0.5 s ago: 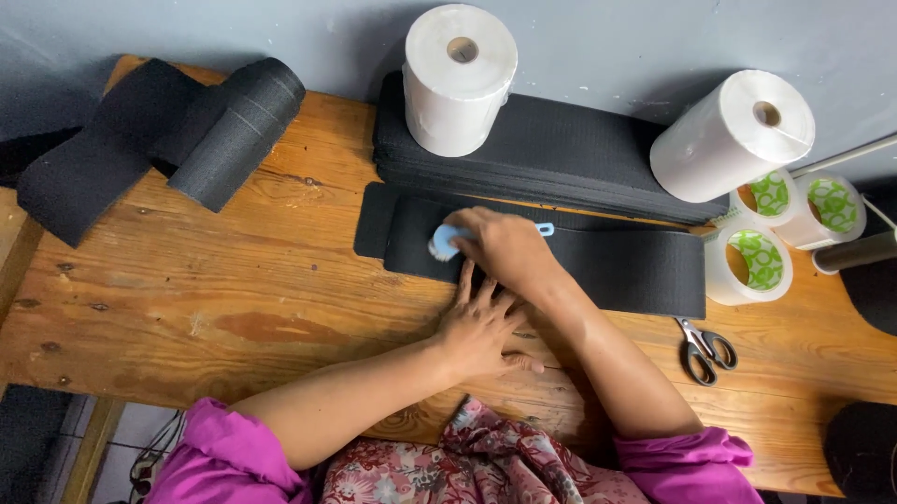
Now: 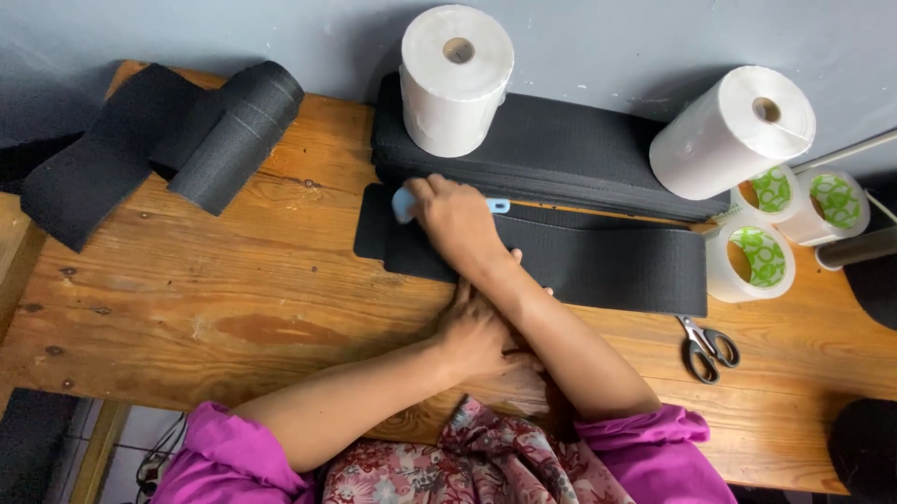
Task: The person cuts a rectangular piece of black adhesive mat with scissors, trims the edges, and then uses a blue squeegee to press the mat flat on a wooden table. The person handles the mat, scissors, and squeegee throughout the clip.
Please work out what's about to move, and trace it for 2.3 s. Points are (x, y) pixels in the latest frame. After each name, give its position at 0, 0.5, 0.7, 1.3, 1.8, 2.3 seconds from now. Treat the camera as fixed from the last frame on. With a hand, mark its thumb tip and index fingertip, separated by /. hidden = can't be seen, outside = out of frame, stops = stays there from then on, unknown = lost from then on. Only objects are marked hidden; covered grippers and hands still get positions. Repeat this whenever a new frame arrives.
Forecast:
light blue brush-like squeegee: (418, 204) (410, 213) (376, 285) (395, 255) (554, 242) (560, 250)
left hand: (552, 376)/(527, 294) (545, 342)/(545, 294) (544, 331)/(557, 299) (538, 354)/(556, 289) (548, 369)/(550, 289) (522, 243)/(526, 225)
right hand: (416, 208)/(414, 190) (411, 218)/(408, 195) (369, 289)/(364, 272) (393, 262)/(389, 237) (555, 248)/(554, 226) (559, 258)/(563, 235)

